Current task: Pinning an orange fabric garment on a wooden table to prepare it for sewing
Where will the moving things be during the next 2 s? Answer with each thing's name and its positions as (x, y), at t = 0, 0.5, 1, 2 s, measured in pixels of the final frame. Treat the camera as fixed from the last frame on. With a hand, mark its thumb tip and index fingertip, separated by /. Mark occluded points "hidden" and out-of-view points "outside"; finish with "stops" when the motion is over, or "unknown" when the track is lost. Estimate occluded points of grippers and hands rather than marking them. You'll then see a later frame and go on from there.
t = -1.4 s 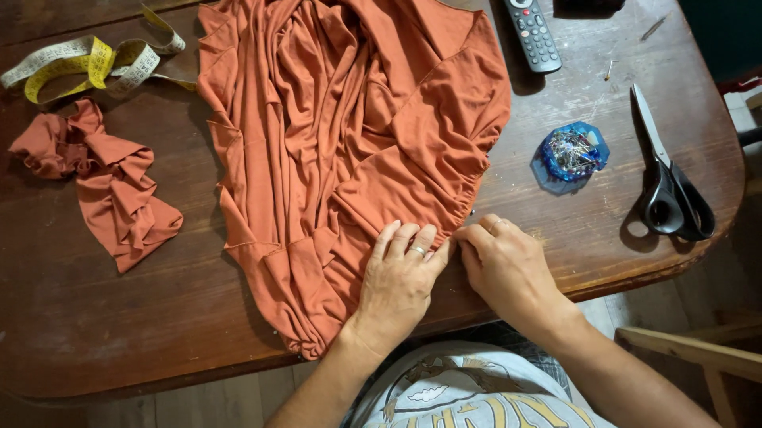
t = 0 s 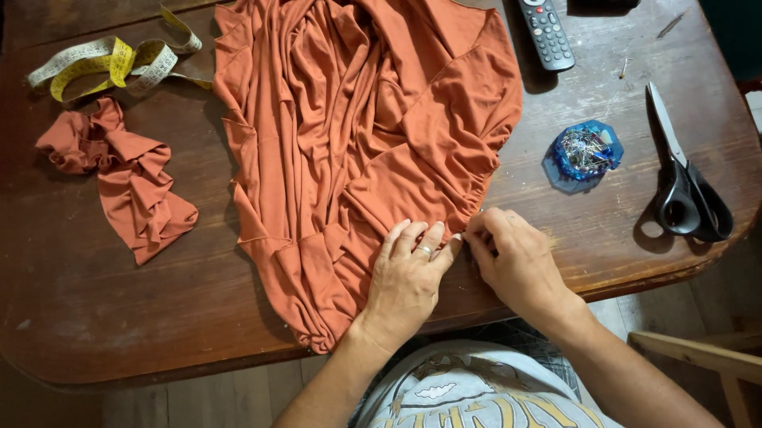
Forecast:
left hand: (439, 258)/(459, 239) (436, 257)/(459, 239) (438, 259)/(458, 239) (413, 291)/(404, 237)
right hand: (468, 237)/(472, 232) (468, 239)/(474, 236) (469, 233)/(475, 220) (506, 211)/(500, 202)

